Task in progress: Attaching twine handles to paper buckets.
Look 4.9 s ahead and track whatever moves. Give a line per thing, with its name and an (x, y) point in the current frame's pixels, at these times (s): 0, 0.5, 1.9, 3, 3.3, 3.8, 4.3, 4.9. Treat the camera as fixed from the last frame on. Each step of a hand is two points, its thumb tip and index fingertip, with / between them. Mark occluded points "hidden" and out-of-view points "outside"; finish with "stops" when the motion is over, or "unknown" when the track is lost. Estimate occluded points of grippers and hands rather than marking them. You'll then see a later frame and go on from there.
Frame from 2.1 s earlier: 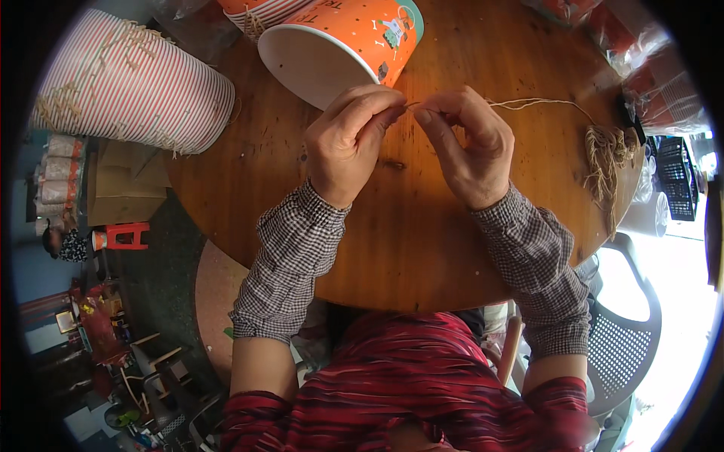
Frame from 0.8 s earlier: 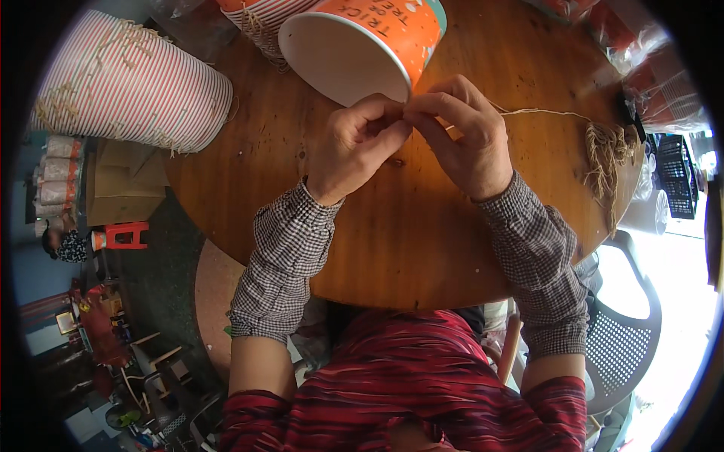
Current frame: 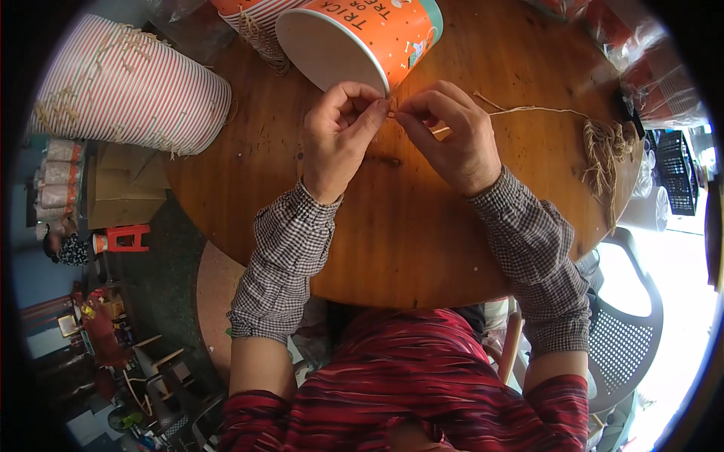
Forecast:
orange Halloween paper bucket: (360, 41) (357, 40) (355, 37) (359, 40) (357, 38) (352, 38) (371, 53) (372, 56)
strand of twine: (395, 113) (399, 107) (397, 119) (393, 115) (394, 116) (383, 118) (391, 128) (393, 141)
left hand: (384, 98)/(385, 99) (392, 110)/(391, 101) (362, 91)/(377, 92) (386, 111)/(385, 109) (386, 105)/(387, 104) (367, 110)/(367, 105) (382, 134)/(385, 124) (382, 140)/(392, 131)
right hand: (406, 117)/(412, 110) (411, 113)/(416, 107) (413, 100)/(408, 102) (404, 126)/(407, 119) (400, 121)/(403, 121) (399, 124)/(398, 128) (405, 133)/(405, 136) (403, 138)/(404, 142)

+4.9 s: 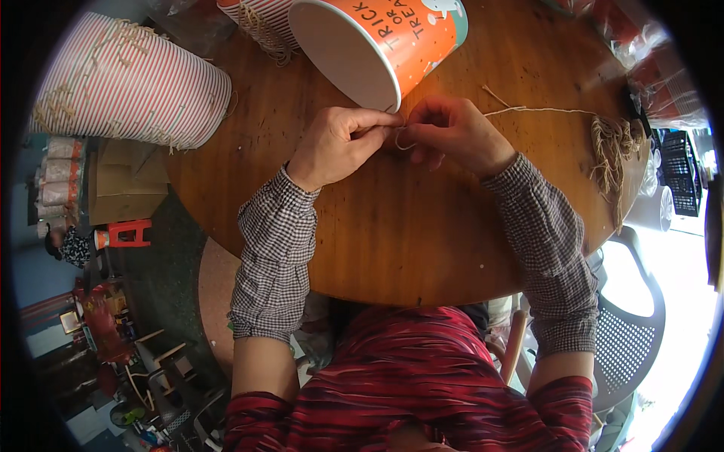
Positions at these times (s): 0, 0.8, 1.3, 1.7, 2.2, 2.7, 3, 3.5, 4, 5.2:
orange Halloween paper bucket: (378, 45) (371, 35) (374, 36) (379, 31) (374, 21) (378, 24) (375, 23) (378, 19) (386, 18) (447, 24)
strand of twine: (399, 133) (394, 117) (393, 111) (395, 110) (402, 93) (398, 102) (399, 103) (415, 88) (436, 101) (410, 166)
left hand: (387, 132)/(397, 123) (380, 105)/(384, 102) (385, 111)/(385, 107) (382, 98)/(383, 90) (399, 103)/(417, 113) (387, 106)/(408, 106) (394, 111)/(413, 108) (409, 98)/(426, 99) (427, 77)/(434, 76) (384, 66)/(408, 71)
right hand: (410, 130)/(410, 134) (405, 134)/(406, 138) (413, 131)/(411, 133) (406, 132)/(406, 136) (411, 125)/(411, 123) (419, 127)/(421, 123) (419, 130)/(421, 123) (425, 132)/(430, 124) (454, 137)/(459, 128) (437, 261)/(443, 259)

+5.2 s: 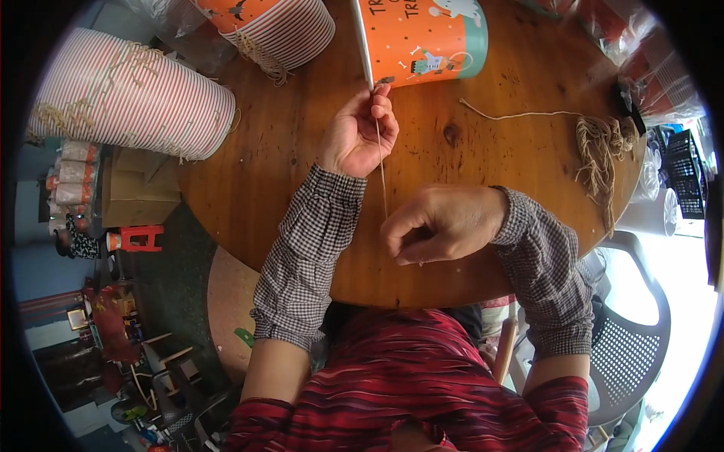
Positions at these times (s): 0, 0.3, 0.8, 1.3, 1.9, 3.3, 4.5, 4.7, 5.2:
orange Halloween paper bucket: (419, 40) (390, 34) (377, 33) (350, 33) (388, 121) (330, 115) (295, 87) stops
strand of twine: (382, 175) (377, 170) (372, 184) (373, 186) (454, 68) (461, 123) (378, 130) (377, 126) (372, 128)
left hand: (363, 85)/(385, 88) (349, 78)/(369, 71) (366, 91)/(383, 99) (370, 93)/(384, 105) (275, 82)/(261, 110) (465, 191)/(451, 170) (374, 159)/(370, 178) (341, 133)/(359, 172) (342, 137)/(354, 176)
right hand: (404, 261)/(411, 261) (407, 254)/(411, 253) (405, 254)/(411, 253) (401, 276)/(402, 275) (539, 57)/(522, 58) (490, 71)/(481, 82) (387, 165)/(387, 160) (389, 159)/(392, 160) (389, 164)/(392, 162)

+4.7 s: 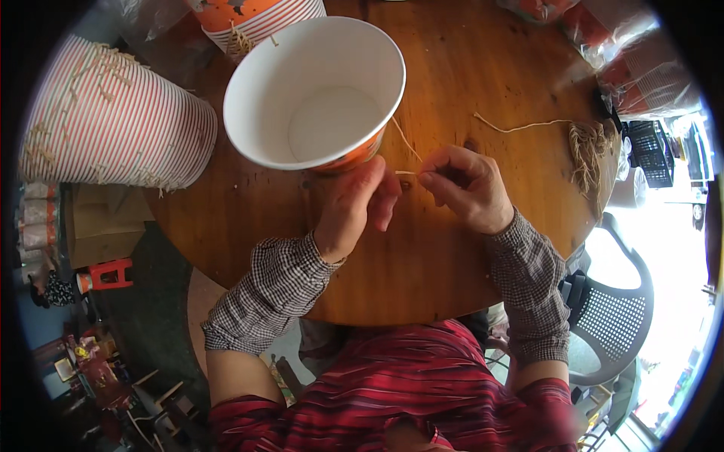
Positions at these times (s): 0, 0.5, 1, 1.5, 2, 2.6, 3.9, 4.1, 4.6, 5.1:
orange Halloween paper bucket: (317, 96) (317, 96) (317, 96) (317, 96) (317, 96) (327, 98) (332, 99) (322, 107) (408, 88) (411, 78)
strand of twine: (408, 145) (407, 148) (405, 149) (408, 149) (404, 149) (384, 162) (393, 166) (406, 144) (456, 170) (459, 133)
left hand: (375, 154)/(392, 195) (384, 160)/(389, 199) (398, 175)/(391, 188) (399, 177)/(395, 178) (400, 198)/(404, 198) (358, 157)/(348, 163) (372, 173)/(379, 161) (367, 178)/(380, 163) (372, 172)/(384, 164) (438, 117)/(429, 116)
right hand: (424, 179)/(425, 180) (424, 185)/(425, 182) (417, 187)/(418, 180) (418, 184)/(421, 177) (419, 176)/(418, 178) (404, 171)/(405, 165) (390, 177)/(396, 166) (386, 178)/(392, 167) (450, 129)/(464, 119) (442, 116)/(444, 104)

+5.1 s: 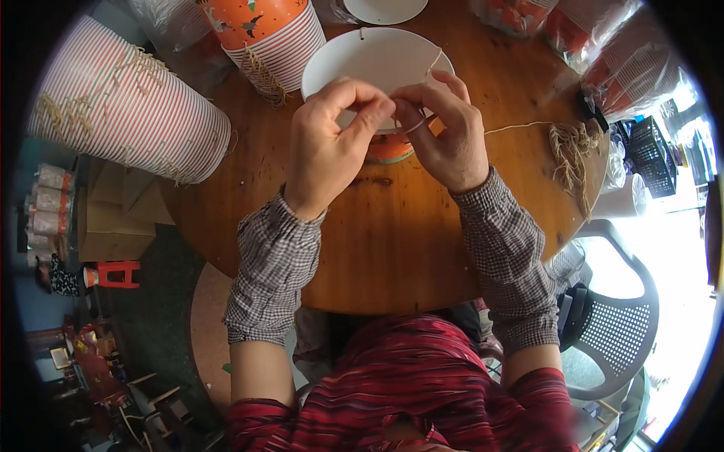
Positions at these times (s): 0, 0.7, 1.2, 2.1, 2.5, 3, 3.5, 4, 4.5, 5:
orange Halloween paper bucket: (380, 86) (387, 83) (375, 85) (370, 95) (378, 97) (394, 91) (384, 96) (383, 99) (382, 96) (375, 93)
strand of twine: (416, 124) (420, 112) (416, 116) (397, 112) (389, 112) (402, 111) (396, 102) (398, 112) (399, 111) (387, 110)
left hand: (395, 111)/(388, 111) (398, 118)/(397, 91) (396, 129)/(389, 129) (376, 116)/(374, 116) (351, 109)/(360, 96) (397, 128)/(393, 102) (372, 118)/(368, 99) (379, 121)/(376, 105) (381, 122)/(383, 111) (369, 120)/(379, 122)
right hand: (403, 112)/(402, 102) (410, 107)/(417, 107) (406, 111)/(413, 113) (415, 110)/(422, 104) (433, 110)/(431, 104) (415, 116)/(405, 102) (403, 128)/(400, 113) (407, 133)/(415, 122) (409, 129)/(414, 119) (388, 140)/(396, 124)

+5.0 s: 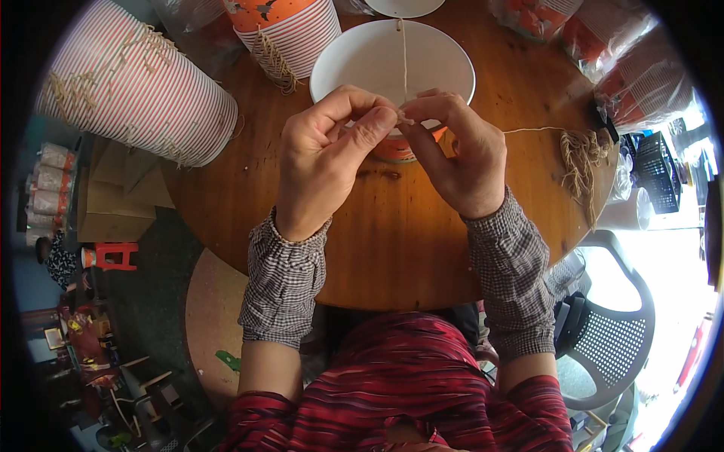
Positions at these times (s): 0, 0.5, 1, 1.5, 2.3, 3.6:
orange Halloween paper bucket: (393, 81) (401, 86) (400, 88) (394, 97) (397, 86) (408, 88)
strand of twine: (405, 99) (415, 100) (418, 95) (422, 112) (443, 91) (454, 116)
left hand: (387, 107)/(396, 111) (393, 120)/(402, 111) (395, 122)/(397, 116) (387, 125)/(384, 122) (419, 134)/(412, 128) (410, 135)/(417, 127)
right hand: (404, 131)/(412, 115) (418, 117)/(421, 112) (415, 118)/(423, 117) (425, 112)/(438, 118) (435, 112)/(438, 108) (500, 70)/(495, 72)

